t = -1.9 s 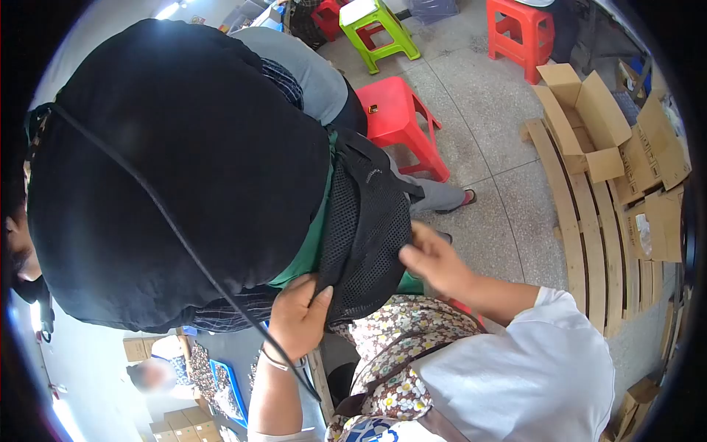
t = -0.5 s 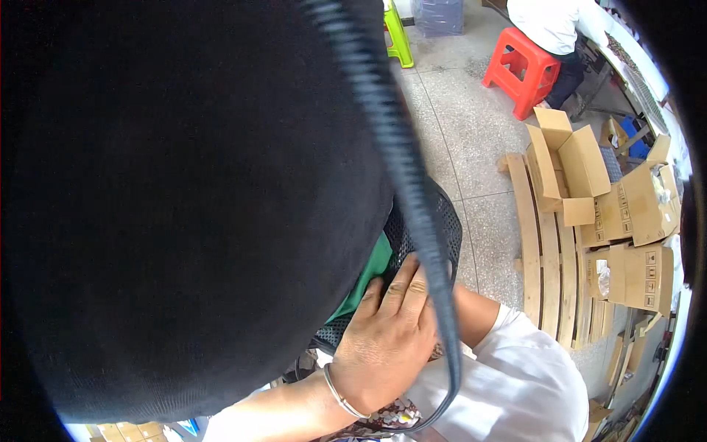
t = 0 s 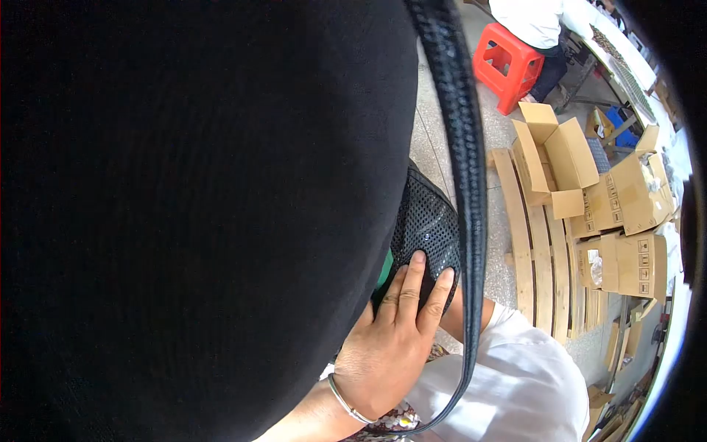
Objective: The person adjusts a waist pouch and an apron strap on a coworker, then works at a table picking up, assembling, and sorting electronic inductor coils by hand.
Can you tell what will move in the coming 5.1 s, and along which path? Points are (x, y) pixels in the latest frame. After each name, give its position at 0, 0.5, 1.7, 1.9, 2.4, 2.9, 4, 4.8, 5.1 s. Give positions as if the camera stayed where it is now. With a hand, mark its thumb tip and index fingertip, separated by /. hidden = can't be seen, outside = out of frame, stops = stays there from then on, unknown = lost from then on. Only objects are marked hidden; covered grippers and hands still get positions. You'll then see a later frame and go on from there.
left hand: (427, 326)/(442, 274) (385, 405)/(393, 375) outside outside outside outside outside (192, 406)/(193, 405) (197, 397)/(196, 392)

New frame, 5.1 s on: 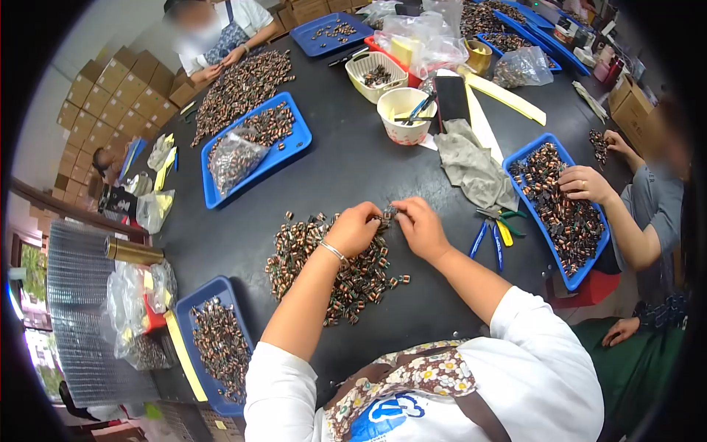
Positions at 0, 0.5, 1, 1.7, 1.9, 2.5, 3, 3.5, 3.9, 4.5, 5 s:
row of copper inductor coils: hidden hidden hidden (352, 327) (354, 324) (367, 322) (367, 318) (371, 324) (376, 324) (379, 325) (373, 316)
left hand: (374, 221)/(374, 214) (297, 286)/(296, 274) (319, 206)/(318, 201) (355, 330)/(357, 320) (359, 327)/(360, 319) (369, 323)/(372, 318) (368, 318)/(369, 313) (373, 326)/(374, 321) (378, 325)/(378, 320) (385, 326)/(384, 319) (378, 320)/(376, 312)
right hand: (401, 215)/(396, 206) (374, 215)/(371, 210) (392, 240)/(388, 233) (381, 286)/(373, 279) (378, 310)/(371, 303) (377, 326)/(371, 317) (397, 287)/(393, 280) (402, 277)/(395, 274) (401, 306)/(398, 297) (399, 288)/(395, 279) (390, 313)/(385, 304)

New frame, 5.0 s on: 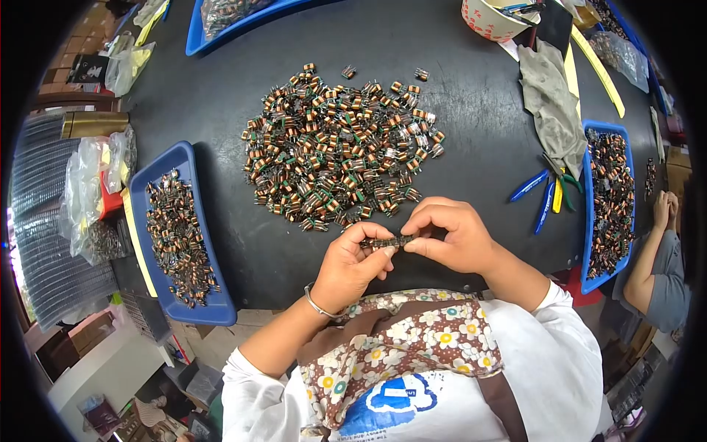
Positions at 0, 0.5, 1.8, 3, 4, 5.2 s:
row of copper inductor coils: (386, 242) (383, 246) (300, 280) hidden hidden hidden
left hand: (390, 249)/(390, 236) (393, 250)/(391, 240) (293, 256)/(297, 254) (250, 361)/(273, 345) (254, 350)/(288, 338) (266, 339)/(301, 304)
right hand: (411, 246)/(410, 232) (421, 207)/(419, 195) (335, 276)/(315, 258) (309, 350)/(300, 329) (285, 334)/(278, 321) (352, 352)/(326, 290)

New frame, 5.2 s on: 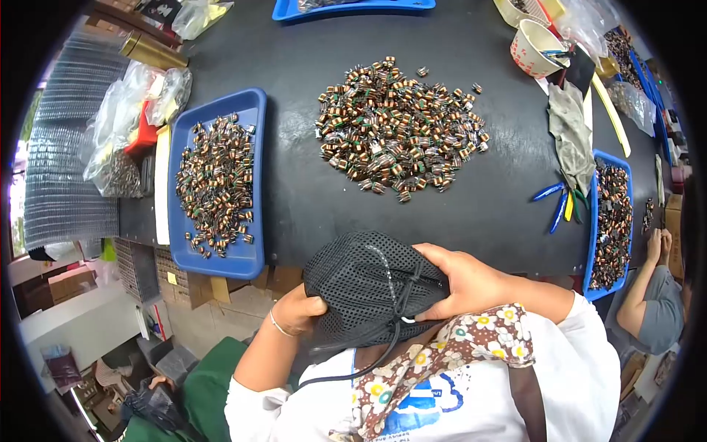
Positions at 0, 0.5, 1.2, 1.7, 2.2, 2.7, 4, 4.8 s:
left hand: (324, 300)/(357, 275) (327, 309)/(353, 267) (337, 336)/(350, 280) (343, 342)/(353, 288) (280, 328)/(299, 310) (286, 303)/(290, 287) (332, 304)/(341, 274) (302, 336)/(302, 312)
right hand: (421, 318)/(402, 255) (412, 284)/(400, 271) (412, 294)/(401, 278) (414, 301)/(402, 288) (324, 312)/(328, 285) (365, 305)/(372, 297) (453, 286)/(444, 264) (369, 345)/(350, 330)

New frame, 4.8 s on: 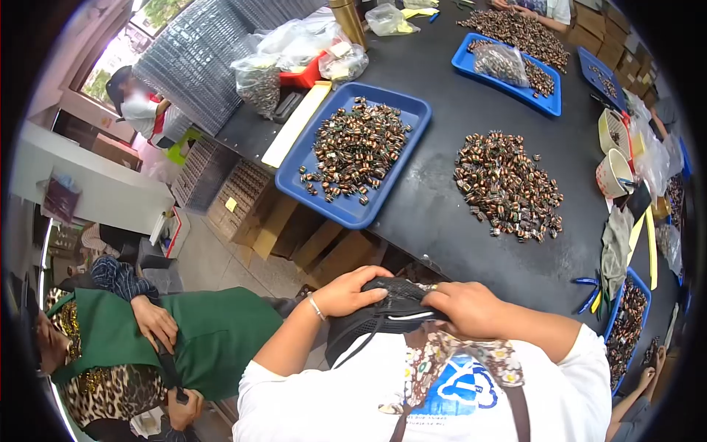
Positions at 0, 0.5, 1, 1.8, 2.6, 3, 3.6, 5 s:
left hand: (383, 294)/(390, 278) (368, 285)/(377, 274) (366, 289)/(375, 284) (364, 297)/(366, 280) (484, 266)/(487, 262) (512, 263)/(514, 262) (523, 258)/(526, 259) (523, 264)/(524, 260)
right hand: (438, 324)/(430, 304) (387, 315)/(368, 303) (373, 323)/(374, 314) (478, 270)/(472, 261) (535, 248)/(539, 232) (549, 240)/(553, 235) (550, 243)/(554, 236) (536, 267)/(537, 256)

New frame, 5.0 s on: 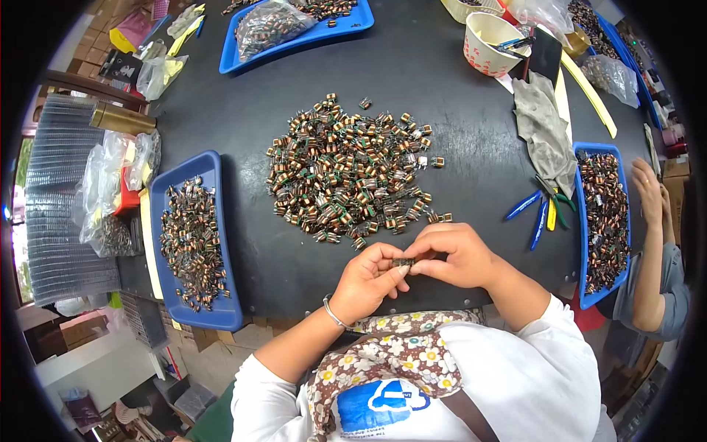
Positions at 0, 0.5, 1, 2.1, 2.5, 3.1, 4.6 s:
right hand: (417, 269)/(412, 255) (437, 222)/(442, 207) (425, 256)/(418, 246) (417, 263)/(414, 249) (419, 258)/(414, 246) (419, 263)/(413, 250) (423, 222)/(419, 217)

